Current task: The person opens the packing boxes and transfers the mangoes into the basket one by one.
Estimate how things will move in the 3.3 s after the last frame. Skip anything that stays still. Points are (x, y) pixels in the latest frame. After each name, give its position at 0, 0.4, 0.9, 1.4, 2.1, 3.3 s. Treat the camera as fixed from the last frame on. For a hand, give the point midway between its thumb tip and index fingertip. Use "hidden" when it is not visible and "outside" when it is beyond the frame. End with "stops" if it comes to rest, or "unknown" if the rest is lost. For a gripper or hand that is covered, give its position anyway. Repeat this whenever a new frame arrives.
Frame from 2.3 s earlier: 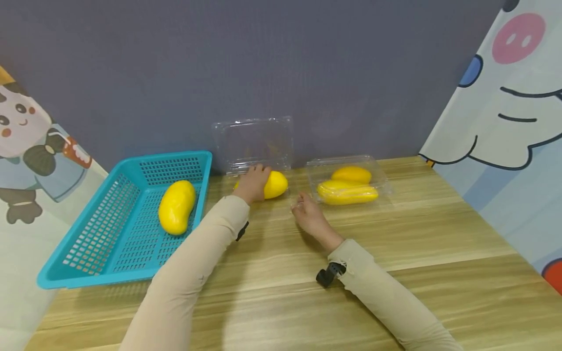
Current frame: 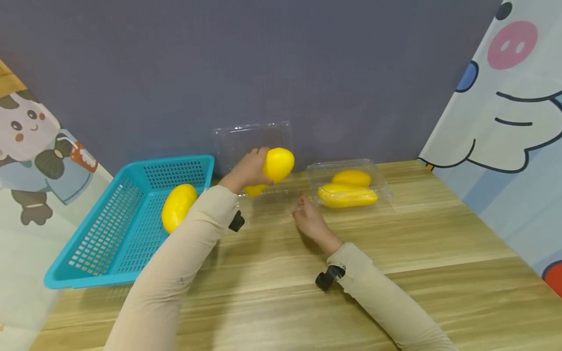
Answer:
plump yellow mango: (271, 171) (266, 166) (253, 161) (235, 158) (208, 158) (168, 168)
left hand: (274, 166) (268, 162) (256, 154) (240, 150) (210, 151) (166, 161)

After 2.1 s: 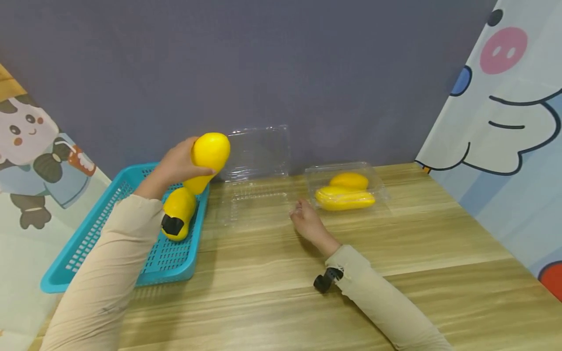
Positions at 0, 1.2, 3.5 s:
plump yellow mango: (206, 161) (167, 171) hidden
left hand: (208, 154) (164, 164) unknown

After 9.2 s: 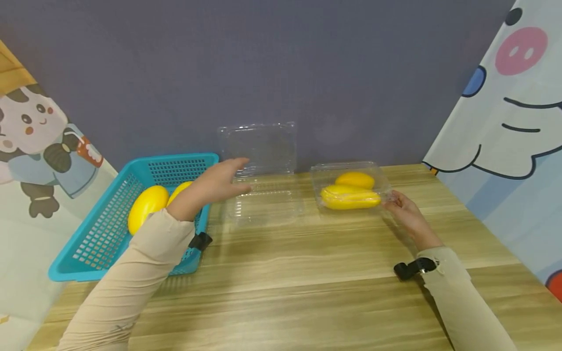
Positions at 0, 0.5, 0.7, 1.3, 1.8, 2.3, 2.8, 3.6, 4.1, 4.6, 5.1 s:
left hand: (253, 173) (270, 171) (284, 170) (309, 179) (324, 187) (332, 193) (337, 195) (339, 197) (337, 196) (337, 203) (340, 201)

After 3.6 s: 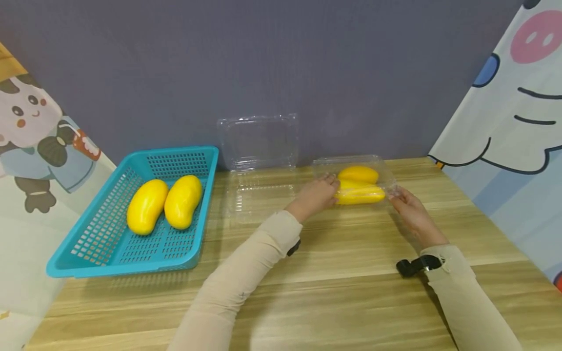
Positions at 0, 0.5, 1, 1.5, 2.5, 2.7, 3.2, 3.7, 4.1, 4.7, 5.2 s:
left hand: (342, 193) (340, 191) (340, 198) (344, 197) (345, 196) (346, 195) (341, 193) (351, 188) (363, 189) (372, 193) (373, 193)

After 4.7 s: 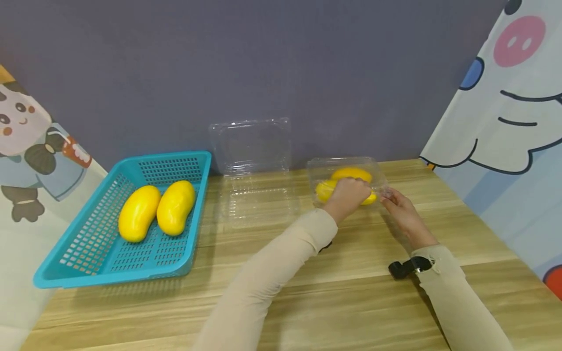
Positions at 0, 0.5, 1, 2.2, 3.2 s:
left hand: (364, 194) (365, 194) (367, 184) (349, 146) unknown

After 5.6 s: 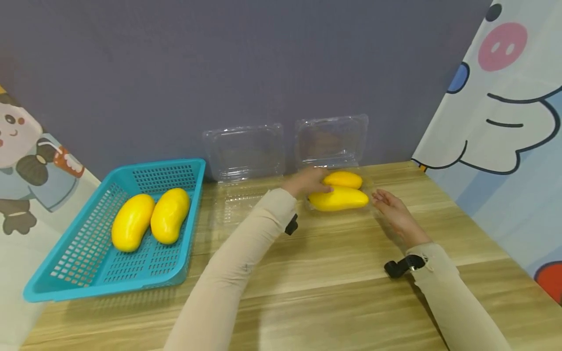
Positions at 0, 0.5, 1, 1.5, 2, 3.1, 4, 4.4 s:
long yellow mango: (338, 199) (338, 199) (338, 199) (338, 198) (338, 199) (335, 188) (315, 167) (305, 164)
left hand: (335, 181) (339, 188) (339, 192) (340, 194) (340, 194) (335, 185) (312, 164) (300, 161)

